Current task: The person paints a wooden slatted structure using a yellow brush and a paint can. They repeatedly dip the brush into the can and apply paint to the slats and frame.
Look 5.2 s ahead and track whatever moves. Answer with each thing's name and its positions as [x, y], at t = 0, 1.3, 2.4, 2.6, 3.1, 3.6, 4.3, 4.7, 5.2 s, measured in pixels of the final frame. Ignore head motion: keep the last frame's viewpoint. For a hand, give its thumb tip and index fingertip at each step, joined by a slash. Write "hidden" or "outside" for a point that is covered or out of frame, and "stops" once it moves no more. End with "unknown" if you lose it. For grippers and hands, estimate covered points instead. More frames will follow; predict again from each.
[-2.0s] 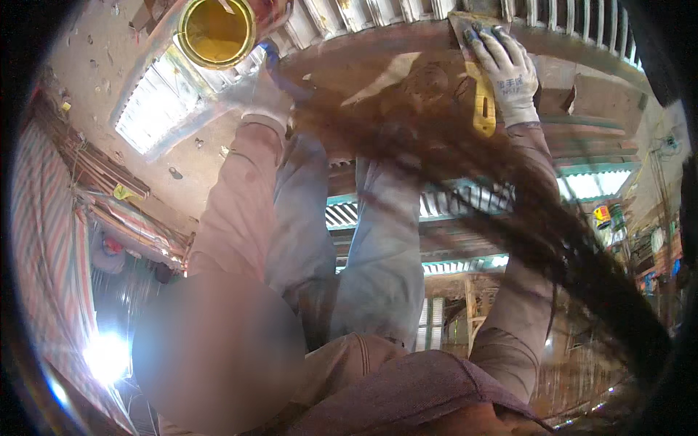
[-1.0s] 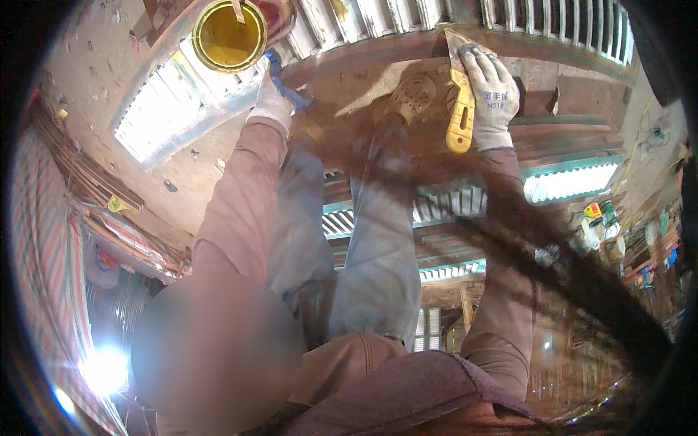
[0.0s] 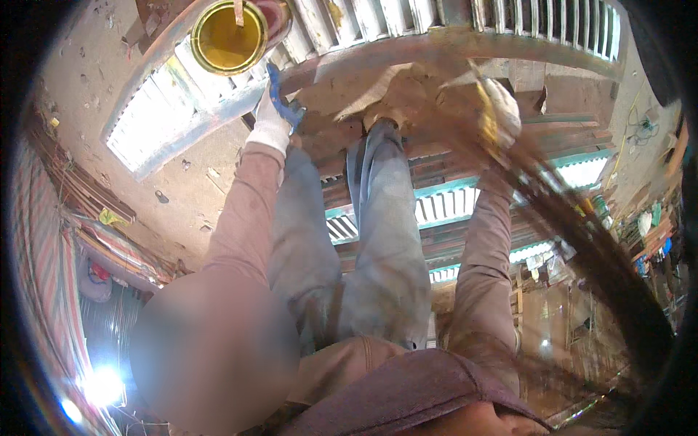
yellow-handled putty knife: [486, 109] [454, 134] [312, 72] [330, 92] [423, 80] [471, 97] [319, 112] [444, 113] [330, 146]
reddish wooden stir stick: [239, 11] [214, 68] [135, 117] [175, 80] [192, 65] [199, 84] stops
left hand: [299, 94]/[284, 78] [221, 60]/[216, 52] [198, 117]/[189, 98] [222, 103]/[212, 70] [226, 38]/[237, 27] [191, 92]/[185, 93] [194, 88]/[200, 91] [195, 79]/[205, 89] [203, 85]/[208, 92]
right hand: [481, 99]/[486, 81] [424, 114]/[419, 106] [268, 66]/[284, 61] [295, 98]/[298, 83] [425, 75]/[434, 63] [467, 85]/[477, 74] [333, 98]/[335, 79] [443, 93]/[448, 86] [339, 126]/[334, 112]

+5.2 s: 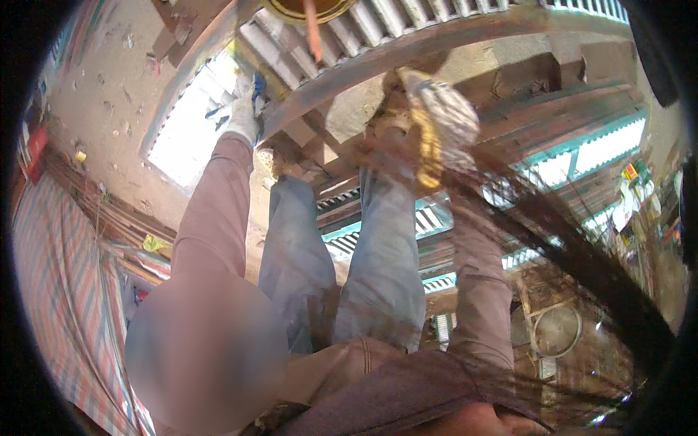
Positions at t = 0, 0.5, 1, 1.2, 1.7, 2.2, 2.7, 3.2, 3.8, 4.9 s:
yellow-handled putty knife: [423, 125] [412, 115] [410, 91] [388, 99] [413, 116] [393, 130] [399, 151] [314, 148] [357, 138] [323, 151]
left hand: [252, 86]/[258, 93] [241, 85]/[248, 93] [265, 86]/[261, 91] [271, 81]/[267, 88] [264, 74]/[264, 88] [278, 84]/[266, 84] [270, 91]/[263, 70] [269, 88]/[264, 64] [282, 84]/[274, 61] [309, 232]/[301, 223]
right hand: [428, 104]/[422, 89] [417, 97]/[406, 81] [419, 75]/[416, 57] [396, 84]/[392, 67] [403, 92]/[409, 77] [396, 110]/[387, 94] [400, 127]/[393, 109] [326, 130]/[316, 114] [360, 115]/[346, 103] [326, 132]/[317, 116]

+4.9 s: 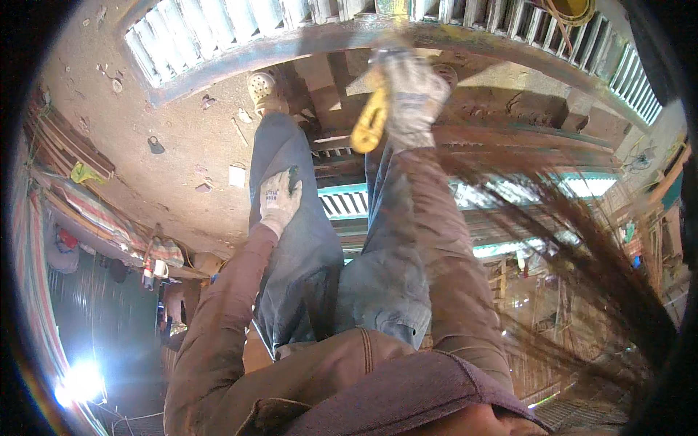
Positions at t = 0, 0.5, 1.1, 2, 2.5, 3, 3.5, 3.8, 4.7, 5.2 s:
yellow-handled putty knife: [378, 98] [423, 103] [429, 111] [420, 121] [438, 107] [482, 104] [499, 117] [489, 105] [388, 111] [394, 109]
left hand: [298, 186]/[289, 172] [285, 191]/[278, 180] [269, 184]/[266, 176] [274, 185]/[269, 177] [273, 182]/[271, 176] [276, 180]/[273, 175] [275, 181]/[271, 175] [276, 183]/[272, 177] [273, 180]/[269, 173] [268, 177]/[265, 172]
right hand: [391, 80]/[390, 59] [430, 81]/[427, 65] [431, 86]/[423, 67] [421, 97]/[426, 82] [440, 86]/[450, 69] [471, 79]/[484, 65] [486, 94]/[476, 84] [480, 79]/[479, 73] [399, 86]/[397, 67] [392, 80]/[389, 60]

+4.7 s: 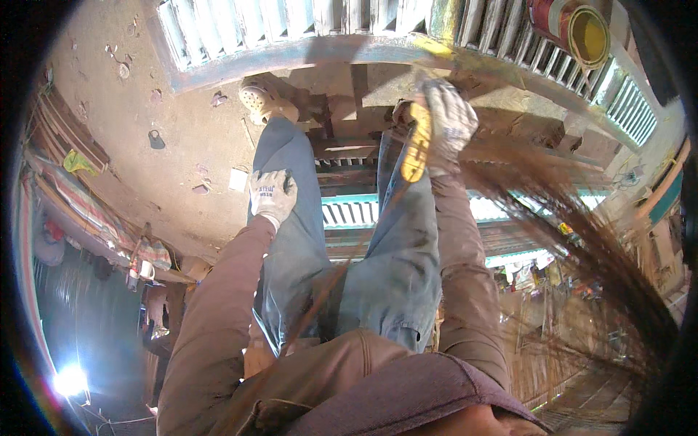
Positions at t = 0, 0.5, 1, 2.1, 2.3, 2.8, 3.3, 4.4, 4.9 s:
yellow-handled putty knife: [420, 125] [427, 124] [423, 106] [390, 123] [415, 104] [388, 117] [384, 116] [424, 141] [540, 164]
red paint can with gold rim: [575, 31] [575, 31] [575, 31] [575, 31] [575, 31] [575, 31] [575, 31] [575, 31] [540, 11]
reddish wooden stir stick: [586, 68] [586, 68] [586, 68] [586, 68] [586, 68] [586, 68] [586, 68] [586, 68] [552, 51]
left hand: [290, 182]/[286, 174] [286, 179]/[282, 173] [290, 183]/[286, 177] [290, 183]/[287, 177] [289, 182]/[286, 174] [289, 180]/[287, 174] [289, 182]/[286, 178] [479, 62]/[466, 30] [508, 11]/outside
right hand: [433, 103]/[434, 86] [428, 97]/[428, 78] [433, 89]/[422, 72] [406, 105]/[414, 86] [418, 93]/[426, 74] [408, 104]/[411, 88] [398, 99]/[399, 77] [432, 119]/[435, 101] [522, 150]/[527, 143]

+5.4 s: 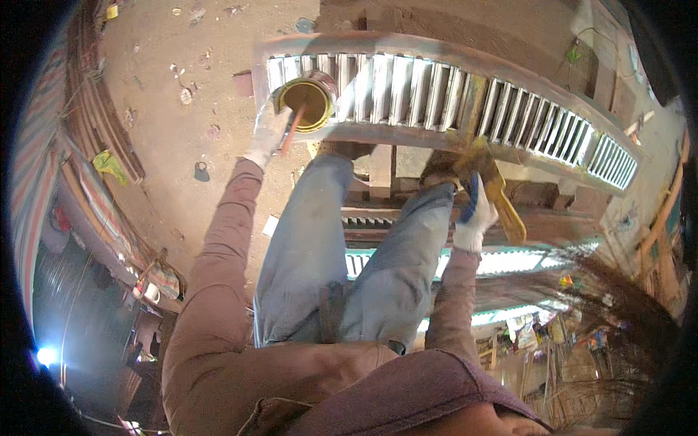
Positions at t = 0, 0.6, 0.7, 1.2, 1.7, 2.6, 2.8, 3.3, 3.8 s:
yellow-handled putty knife: [494, 191] [455, 101] [452, 102] [486, 97] [505, 103] [519, 95] [507, 90] [501, 151] [395, 197]
reddish wooden stir stick: [292, 129] [290, 131] [290, 131] [290, 131] [290, 131] [290, 131] [290, 131] [290, 131] [283, 114]
left hand: [290, 107]/[282, 94] [299, 178]/[305, 168] [309, 195]/[310, 182] [322, 204]/[317, 188] [430, 215]/[426, 201] [475, 217]/[468, 208] [474, 217]/[467, 208] [324, 149]/[283, 159] [292, 119]/[286, 107]
right hand: [469, 181]/[477, 174] [466, 94]/[471, 81] [464, 95]/[467, 82] [485, 86]/[487, 74] [497, 89]/[485, 76] [503, 79]/[490, 73] [497, 79]/[480, 70] [484, 140]/[484, 122] [370, 182]/[386, 163]

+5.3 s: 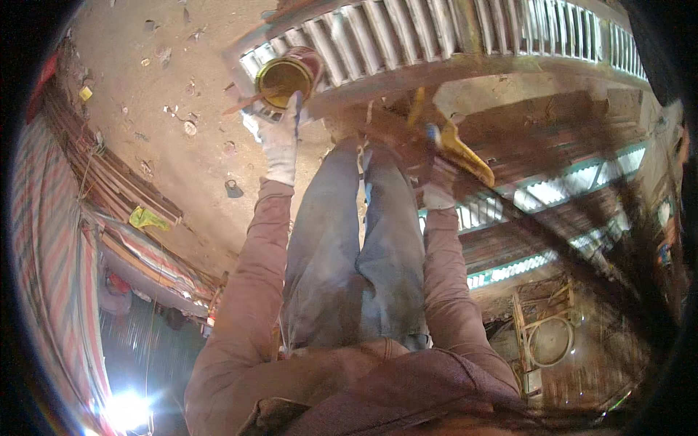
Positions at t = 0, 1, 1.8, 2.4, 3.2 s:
yellow-handled putty knife: [450, 140] [468, 97] [348, 132] [423, 117] [426, 107]
left hand: [296, 113]/[262, 97] [330, 209]/[319, 195] [303, 214]/[299, 203] [309, 217]/[304, 210] [312, 218]/[307, 210]
right hand: [420, 135]/[427, 125] [469, 88]/[469, 73] [358, 117]/[354, 105] [422, 102]/[415, 91] [432, 96]/[433, 80]

